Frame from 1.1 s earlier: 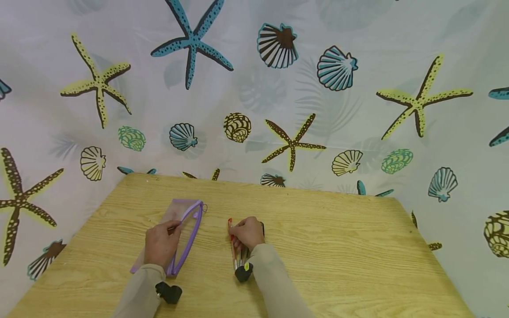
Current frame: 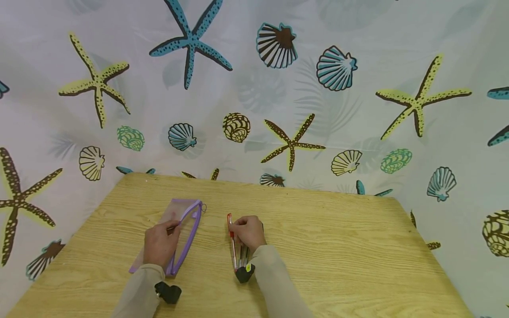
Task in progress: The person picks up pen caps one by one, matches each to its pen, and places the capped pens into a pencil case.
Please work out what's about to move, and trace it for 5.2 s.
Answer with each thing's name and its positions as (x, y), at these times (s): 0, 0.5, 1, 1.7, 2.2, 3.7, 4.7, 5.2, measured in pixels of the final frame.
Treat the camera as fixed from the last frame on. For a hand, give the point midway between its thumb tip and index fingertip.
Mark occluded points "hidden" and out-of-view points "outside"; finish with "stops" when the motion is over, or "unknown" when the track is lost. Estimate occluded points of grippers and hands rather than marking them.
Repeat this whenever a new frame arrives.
red gel pen: (232, 242) (231, 241) (225, 242) (209, 243) (201, 244) (187, 238) hidden hidden
right hand: (232, 224) (231, 221) (227, 220) (214, 221) (208, 222) (195, 218) (198, 218) (201, 219)

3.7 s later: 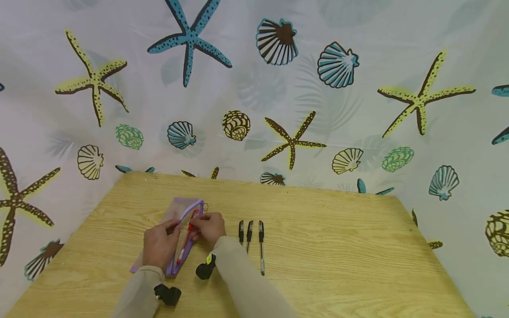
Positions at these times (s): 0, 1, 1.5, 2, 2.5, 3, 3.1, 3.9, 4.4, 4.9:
right hand: (195, 217) (198, 217) (201, 218) (210, 217) (221, 217) (233, 217) (235, 217) (244, 222) stops

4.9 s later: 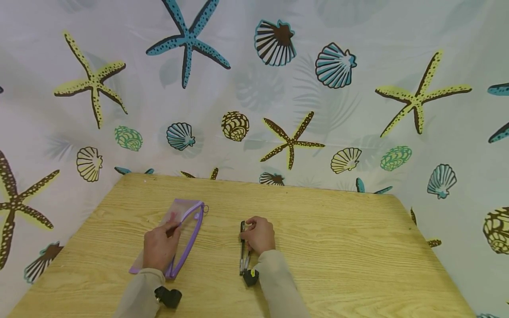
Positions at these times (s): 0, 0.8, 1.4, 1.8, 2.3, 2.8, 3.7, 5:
black gel pen: (242, 248) (241, 248) (241, 245) (243, 243) (241, 241) (238, 241) (224, 241) (201, 240)
right hand: (244, 226) (244, 226) (244, 223) (243, 222) (243, 220) (242, 220) (229, 220) (207, 220)

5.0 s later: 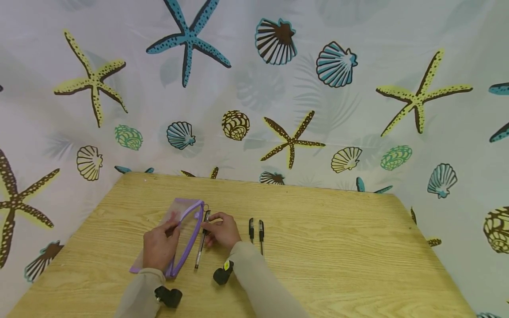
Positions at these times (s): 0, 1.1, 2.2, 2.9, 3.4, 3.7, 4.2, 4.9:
black gel pen: (202, 239) (190, 241) hidden hidden hidden hidden hidden hidden
right hand: (208, 219) (199, 218) (195, 219) (199, 219) (206, 220) (212, 219) (224, 218) (241, 219)

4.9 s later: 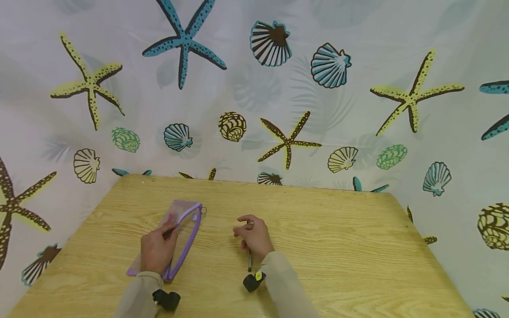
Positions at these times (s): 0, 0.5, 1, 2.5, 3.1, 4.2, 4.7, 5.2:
black gel pen: (250, 248) (250, 248) (249, 245) (246, 244) (248, 242) (246, 237) (241, 237) (232, 239)
right hand: (238, 220) (249, 220) (252, 223) (250, 223) (251, 223) (248, 219) (244, 220) (235, 222)

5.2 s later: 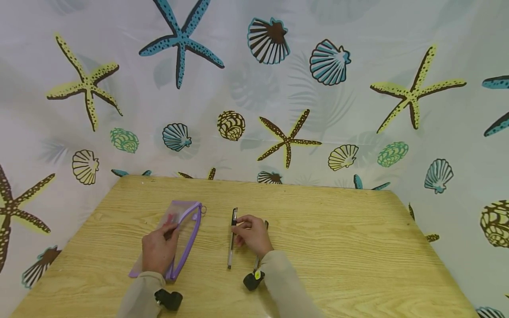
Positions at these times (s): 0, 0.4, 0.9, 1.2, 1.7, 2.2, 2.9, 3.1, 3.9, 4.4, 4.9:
black gel pen: (232, 238) (225, 239) (214, 240) (208, 242) (199, 243) (192, 241) (179, 231) hidden hidden hidden hidden
right hand: (235, 221) (228, 222) (218, 223) (212, 225) (204, 225) (199, 223) (195, 222) (195, 223) (203, 224) (214, 226) (235, 221)

